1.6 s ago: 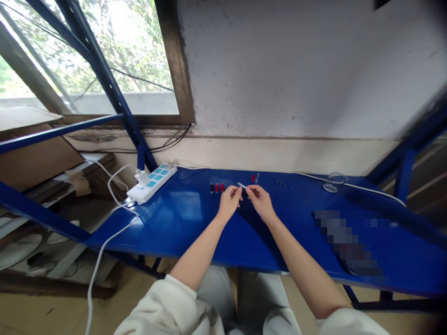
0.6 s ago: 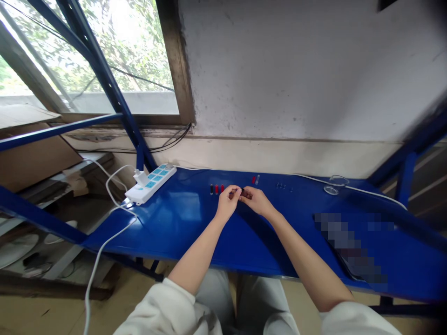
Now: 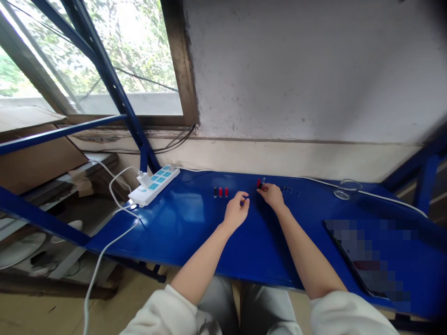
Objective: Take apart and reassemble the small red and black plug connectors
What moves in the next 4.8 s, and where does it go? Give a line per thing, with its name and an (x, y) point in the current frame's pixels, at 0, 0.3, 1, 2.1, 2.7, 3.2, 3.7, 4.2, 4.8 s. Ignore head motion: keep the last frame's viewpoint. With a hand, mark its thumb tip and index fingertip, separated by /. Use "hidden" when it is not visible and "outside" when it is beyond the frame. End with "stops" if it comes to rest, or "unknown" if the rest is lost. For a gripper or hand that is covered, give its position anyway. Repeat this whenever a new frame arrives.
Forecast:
red plug connector: (226, 192) (226, 192) (226, 192) (226, 192) (237, 194) (246, 195) (244, 194) (242, 196) (239, 193)
dark blue plug connector: (246, 197) (250, 200) (251, 202) (258, 187) stops
clear connector cover: (226, 196) (226, 196) (226, 196) hidden hidden (252, 197) (250, 195) (249, 197) (267, 196)
left hand: (248, 200)/(249, 196) (252, 204)/(254, 200) (253, 205)/(256, 201) (238, 199)/(232, 184) (229, 195)/(229, 189) (245, 196)/(247, 194) (240, 190)/(240, 194) (247, 198)/(246, 194) (245, 194)/(242, 193)
right hand: (260, 190)/(261, 192) (259, 189)/(260, 191) (258, 189)/(262, 191) (259, 189)/(264, 188) (264, 195)/(267, 196) (255, 191)/(253, 204) (251, 195)/(249, 198) (250, 199)/(247, 197) (268, 196)/(268, 197)

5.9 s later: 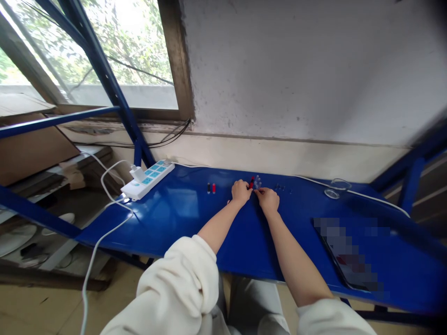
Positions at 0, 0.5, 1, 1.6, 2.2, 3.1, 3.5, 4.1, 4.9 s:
black plug connector: (209, 188) (209, 188) (209, 188) (209, 188) (209, 188) (209, 188) (209, 188) (209, 188) (224, 186)
red plug connector: (214, 188) (214, 188) (223, 190) (236, 193) (231, 190) (250, 194) (251, 189) stops
clear connector cover: (214, 193) (214, 193) (225, 193) (241, 193) (239, 193) (256, 194) (257, 194) stops
clear connector cover: (209, 193) (209, 193) (209, 193) (209, 193) (209, 193) (209, 193) (209, 193) (209, 193) (229, 186)
left hand: (252, 189)/(250, 188) (240, 196)/(237, 184) (216, 190)/(216, 186) (235, 190)/(236, 191) (235, 191)/(234, 190) (252, 197)/(250, 196) (252, 192)/(250, 191) (232, 188)/(233, 181) (220, 184)/(223, 184)
right hand: (257, 190)/(258, 192) (257, 196)/(261, 196) (234, 201)/(234, 201) (242, 189)/(242, 199) (242, 195)/(240, 194) (258, 197)/(259, 197) (257, 195)/(259, 198) (257, 196)/(259, 197) (242, 194)/(243, 203)

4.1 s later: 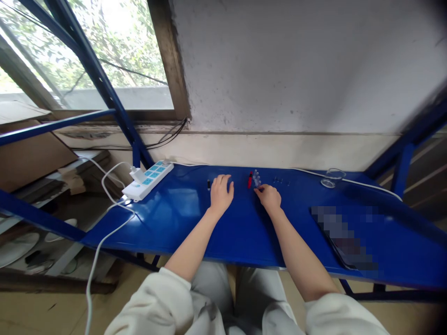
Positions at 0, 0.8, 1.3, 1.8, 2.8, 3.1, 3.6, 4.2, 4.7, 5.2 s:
black plug connector: (209, 184) (224, 181) (232, 184) (234, 185) (236, 186) (236, 186) (234, 186) (231, 183) (246, 189) (248, 188)
clear connector cover: (209, 189) (229, 181) (237, 186) (239, 186) (241, 188) (242, 188) (240, 187) (236, 188) (257, 191) (256, 191)
left hand: (232, 182)/(232, 176) (219, 180)/(222, 179) (234, 184)/(236, 183) (231, 182)/(233, 190) (235, 185)/(236, 183) (234, 185)/(235, 184) (231, 182)/(232, 188) (233, 183)/(233, 182) (251, 192)/(248, 191) (252, 192)/(248, 192)
right hand: (257, 189)/(259, 191) (242, 188)/(243, 196) (244, 185)/(244, 195) (242, 186)/(242, 195) (247, 183)/(243, 191) (246, 183)/(245, 195) (244, 184)/(242, 195) (238, 189)/(238, 188) (257, 194)/(259, 195) (257, 193)/(259, 194)

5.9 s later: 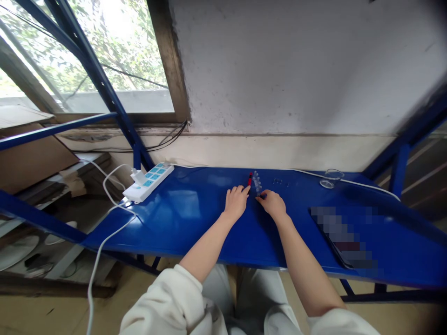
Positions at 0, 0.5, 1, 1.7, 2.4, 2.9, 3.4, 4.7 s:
black plug connector: (249, 187) (247, 188) (244, 186) (244, 186) (244, 190) (238, 186) (219, 178) (211, 186)
clear connector cover: (257, 194) (255, 192) (252, 191) (253, 190) (249, 191) (241, 188) (222, 180) (211, 191)
left hand: (248, 195)/(251, 187) (244, 188)/(244, 186) (242, 187)/(243, 185) (244, 187)/(245, 185) (246, 192)/(246, 191) (242, 190)/(240, 191) (222, 182)/(220, 183) (215, 193)/(206, 190)
right hand: (257, 197)/(261, 196) (257, 196)/(259, 197) (253, 196)/(253, 197) (255, 195)/(255, 196) (250, 194)/(250, 196) (244, 191)/(244, 194) (247, 188)/(246, 185) (259, 192)/(261, 191)

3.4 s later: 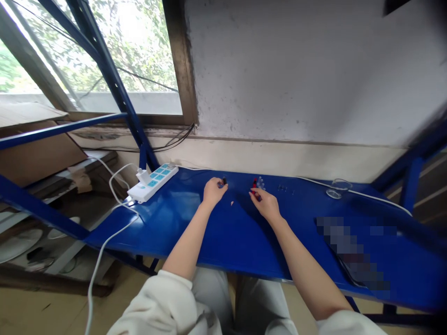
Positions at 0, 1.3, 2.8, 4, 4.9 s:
black plug connector: (224, 181) (215, 189) stops
red plug connector: (254, 185) (254, 185) (252, 190) (255, 187) (252, 195)
clear connector cover: (263, 187) (263, 187) (260, 192) (259, 192) (255, 197)
clear connector cover: (227, 184) (215, 194) stops
left hand: (227, 186)/(225, 187) (219, 197)/(210, 193) (248, 193)/(249, 193) (252, 194)/(256, 183) (251, 194)/(251, 194)
right hand: (252, 193)/(250, 190) (263, 198)/(265, 197) (261, 196)/(261, 197) (259, 197)/(260, 199) (255, 197)/(254, 198)

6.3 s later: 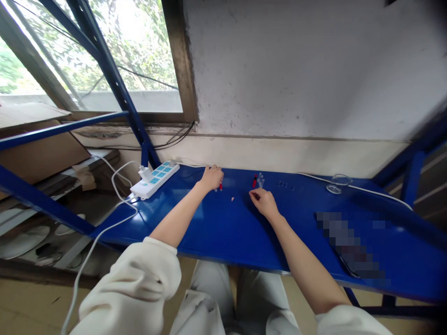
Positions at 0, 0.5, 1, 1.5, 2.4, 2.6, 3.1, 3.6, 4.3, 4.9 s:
red plug connector: (254, 184) (254, 184) (254, 184) (254, 184) (253, 186) (250, 186) (246, 189) (242, 186) (249, 189) (237, 181)
clear connector cover: (261, 183) (261, 183) (261, 183) (261, 183) (261, 183) (261, 183) (259, 186) (254, 185) (254, 188) (239, 186)
left hand: (219, 180)/(220, 182) (218, 181)/(220, 182) (220, 182)/(221, 182) (227, 179)/(228, 176) (251, 185)/(253, 187) (247, 186)/(249, 186) (243, 191)/(244, 190) (238, 188)/(237, 187) (245, 190)/(244, 189) (235, 178)/(237, 179)
right hand: (252, 194)/(249, 195) (252, 194)/(249, 195) (257, 192)/(255, 193) (262, 194)/(261, 194) (257, 195)/(257, 189) (256, 194)/(257, 188) (256, 194)/(256, 189) (262, 185)/(260, 185) (256, 186)/(255, 188) (255, 189)/(253, 184)

